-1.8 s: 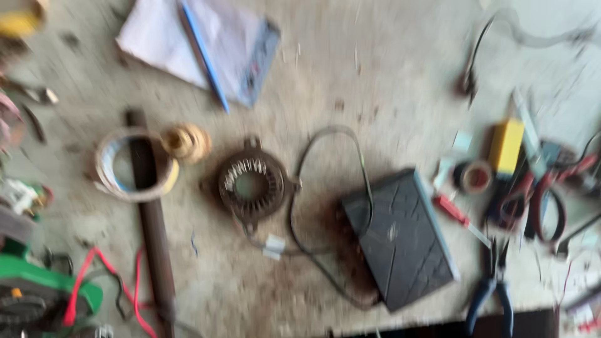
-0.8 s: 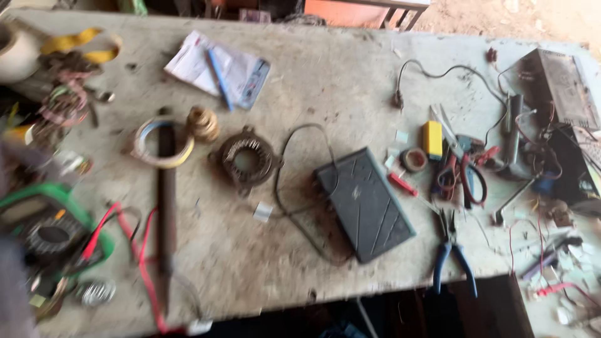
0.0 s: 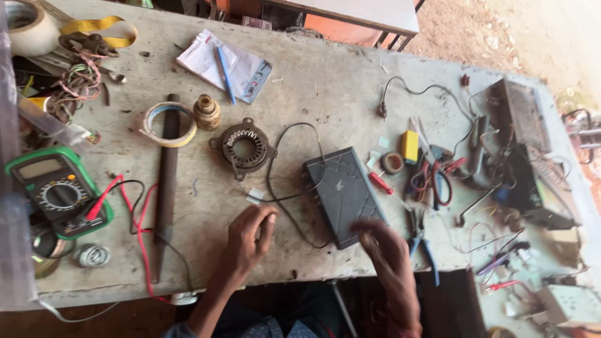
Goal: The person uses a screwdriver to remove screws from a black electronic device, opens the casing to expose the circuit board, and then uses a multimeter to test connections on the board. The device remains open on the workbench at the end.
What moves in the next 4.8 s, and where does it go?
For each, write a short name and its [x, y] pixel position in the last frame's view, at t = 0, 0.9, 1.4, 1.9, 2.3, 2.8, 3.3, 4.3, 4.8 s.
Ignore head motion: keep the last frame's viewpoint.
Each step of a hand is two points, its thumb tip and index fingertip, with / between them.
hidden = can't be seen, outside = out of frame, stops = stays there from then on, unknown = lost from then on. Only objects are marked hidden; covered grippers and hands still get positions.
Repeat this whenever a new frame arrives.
black electronic device with cord: [344, 196] [325, 193] [301, 183] [307, 183] [306, 183] [310, 184] [300, 175] stops
small red-handled screwdriver: [386, 187] [386, 187] [386, 187] [386, 187] [383, 184] [381, 188] [391, 225] [364, 225] [357, 221]
left hand: [270, 219]/[272, 214] [283, 209]/[280, 186] [281, 200]/[272, 189] [275, 209]/[270, 190] [321, 235]/[341, 194] [337, 228]/[341, 166] [332, 206]/[351, 176] [336, 206]/[352, 203] [336, 203]/[356, 193]
right hand: [357, 243]/[355, 232] [337, 211]/[349, 189] [331, 192]/[334, 175] [350, 191]/[357, 175] [386, 203]/[394, 188] [376, 200]/[386, 185] [385, 222]/[384, 217] [377, 242]/[362, 238] [358, 245]/[363, 230]

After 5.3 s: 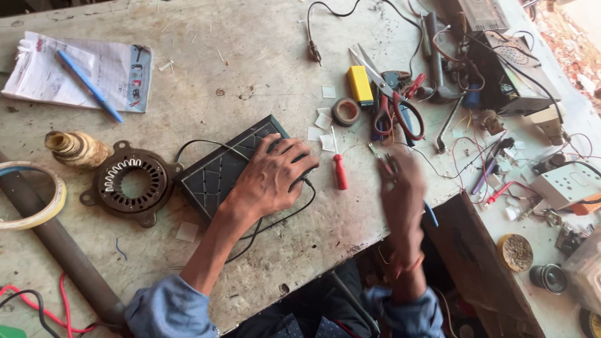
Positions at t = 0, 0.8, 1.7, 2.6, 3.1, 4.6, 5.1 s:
black electronic device with cord: [239, 171] [242, 171] [242, 172] [239, 171] [238, 171] [253, 168] [253, 168]
red-handled screwdriver with thicker shaft: [414, 87] [441, 71] [338, 193] [329, 193] [327, 192] [332, 186] [332, 188]
right hand: [381, 161]/[393, 136] [448, 58]/[456, 33] [357, 202]/[350, 194] [342, 209]/[337, 192] [334, 201]/[335, 191] [346, 196]/[343, 190] [346, 195]/[342, 193]

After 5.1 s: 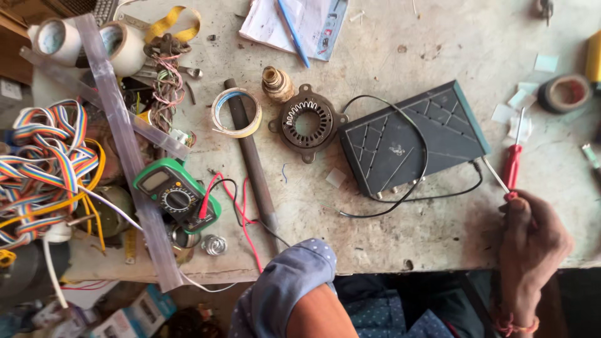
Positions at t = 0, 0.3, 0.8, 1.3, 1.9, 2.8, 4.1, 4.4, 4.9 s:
black electronic device with cord: [414, 140] [414, 140] [408, 139] [406, 142] [397, 141] [382, 143] [394, 141] [392, 142] [388, 139]
red-handled screwdriver with thicker shaft: [504, 188] [514, 189] [510, 192] [511, 189] [515, 198] [485, 195] [519, 201] stops
right hand: [521, 202]/[515, 199] [526, 206]/[520, 204] [525, 203]/[521, 196] [521, 199]/[520, 191] [527, 202]/[524, 199] [499, 203]/[498, 197] [514, 206]/[528, 195] [516, 204]/[520, 197] [509, 203]/[519, 194]

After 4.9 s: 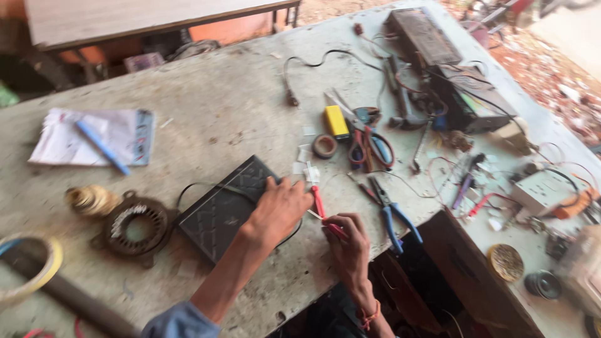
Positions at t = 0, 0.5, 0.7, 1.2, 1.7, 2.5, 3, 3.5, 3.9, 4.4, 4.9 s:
black electronic device with cord: [233, 211] [248, 202] [249, 201] [247, 200] [245, 201] [238, 208] [238, 208] [241, 206] [237, 205] stops
red-handled screwdriver with thicker shaft: [330, 225] [334, 219] [336, 215] [334, 217] [344, 216] [359, 243] [278, 279] [278, 281] [270, 283] stops
left hand: [297, 207]/[301, 202] [310, 190]/[314, 189] [312, 188]/[316, 184] [312, 183]/[312, 181] [304, 186]/[302, 184] [164, 256]/[156, 254] [200, 261]/[181, 234] [243, 259]/[218, 213] [243, 259]/[215, 216] [242, 258]/[214, 217] [243, 259]/[219, 222]
right hand: [327, 227]/[329, 219] [332, 222]/[338, 212] [338, 218]/[339, 208] [332, 221]/[333, 211] [340, 218]/[342, 212] [361, 246]/[358, 239] [282, 286]/[282, 275] [285, 290]/[283, 279] [283, 293]/[275, 279] [279, 295]/[277, 285] [279, 295]/[279, 290]

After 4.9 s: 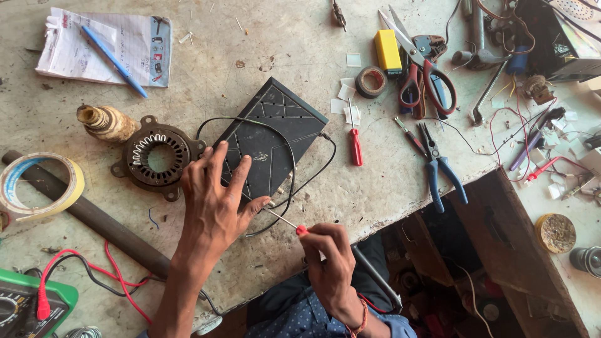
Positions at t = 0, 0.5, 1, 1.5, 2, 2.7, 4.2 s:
red-handled screwdriver with thicker shaft: [297, 228] [293, 231] [294, 228] [296, 232] [303, 236] [355, 247] [342, 154]
left hand: [269, 199]/[246, 158] [262, 215]/[269, 198] [259, 208]/[265, 200] [263, 209]/[263, 203] [257, 208]/[261, 203] [257, 206]/[265, 200] [278, 197]/[238, 149]
right hand: [305, 238]/[306, 234] [301, 242]/[300, 232] [302, 239]/[302, 229] [300, 238]/[301, 226] [297, 240]/[301, 225] [349, 240]/[349, 231] [302, 190]/[308, 149]

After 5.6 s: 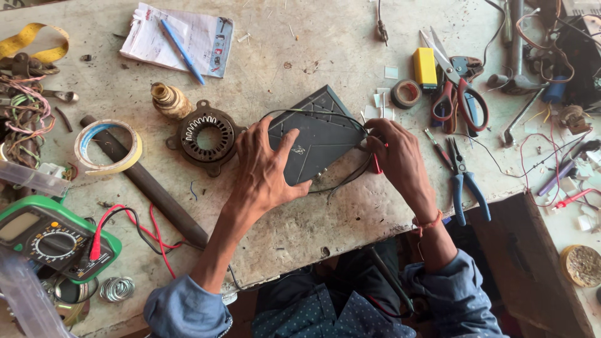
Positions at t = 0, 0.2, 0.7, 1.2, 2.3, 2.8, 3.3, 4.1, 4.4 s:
black electronic device with cord: [310, 137] [313, 135] [315, 147] [315, 150] [308, 156] [307, 156] [305, 155] [318, 150] [313, 150]
left hand: [306, 185]/[294, 128] [305, 185]/[297, 129] [309, 188]/[299, 134] [301, 200]/[299, 135] [286, 214]/[280, 138] [281, 214]/[280, 138] [280, 215]/[276, 137] [300, 218]/[267, 129] [301, 203]/[281, 138]
right hand: [372, 138]/[371, 124] [400, 110]/[399, 102] [345, 170]/[342, 125] [337, 182]/[325, 138] [339, 183]/[331, 145] [332, 187]/[319, 149] [336, 185]/[322, 156] [345, 180]/[340, 148] [349, 182]/[351, 137]

